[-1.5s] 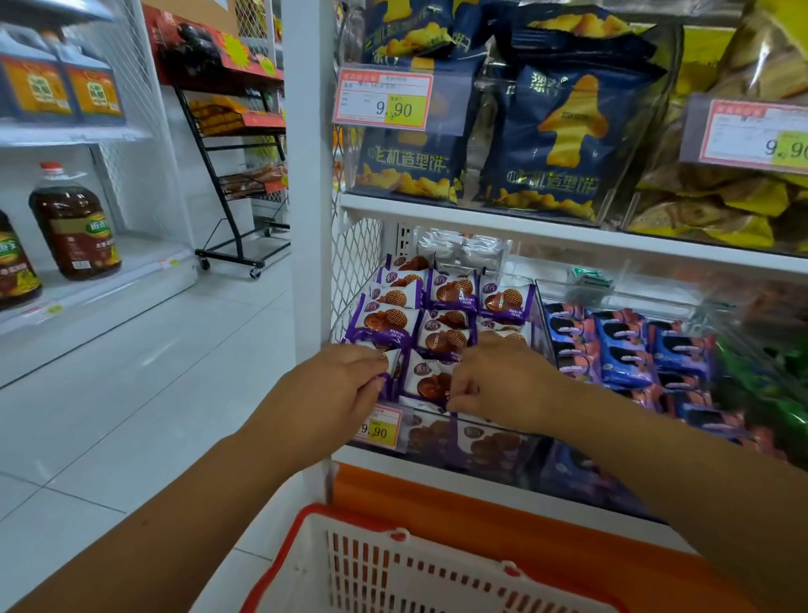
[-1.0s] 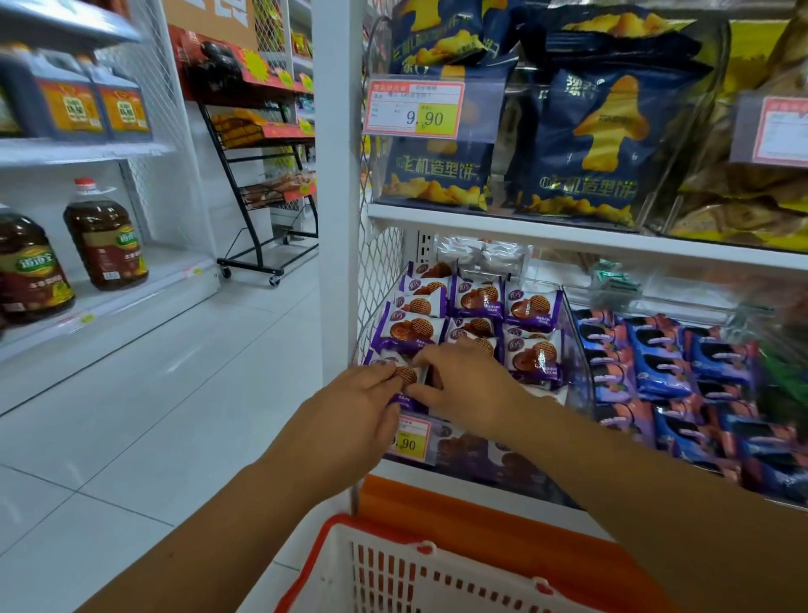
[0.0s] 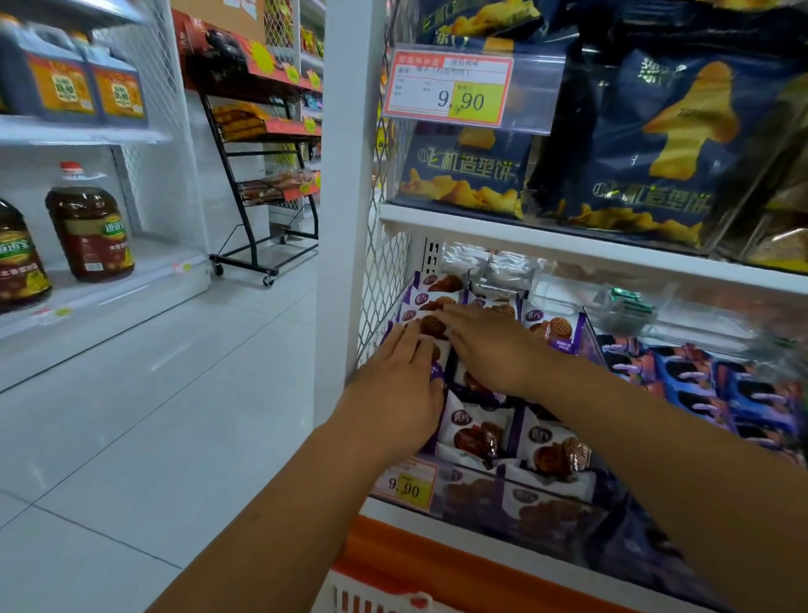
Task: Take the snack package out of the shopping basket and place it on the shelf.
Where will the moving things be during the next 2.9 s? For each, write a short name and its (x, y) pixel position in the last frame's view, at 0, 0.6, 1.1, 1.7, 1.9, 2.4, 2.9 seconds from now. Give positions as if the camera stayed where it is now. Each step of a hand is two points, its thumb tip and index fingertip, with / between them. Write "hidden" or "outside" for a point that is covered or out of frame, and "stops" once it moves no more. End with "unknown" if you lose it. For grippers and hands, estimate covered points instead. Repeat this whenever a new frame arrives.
left hand: (443, 367)/(433, 322) (452, 348)/(444, 311) (439, 348)/(442, 303) (478, 363)/(488, 327) (464, 359)/(477, 319) (467, 359)/(469, 317) (461, 370)/(468, 324)
right hand: (452, 336)/(432, 303) (437, 294)/(438, 288) (500, 327)/(500, 303) (498, 293)/(481, 289) (489, 303)/(482, 287) (563, 343)/(552, 315) (507, 336)/(500, 296)

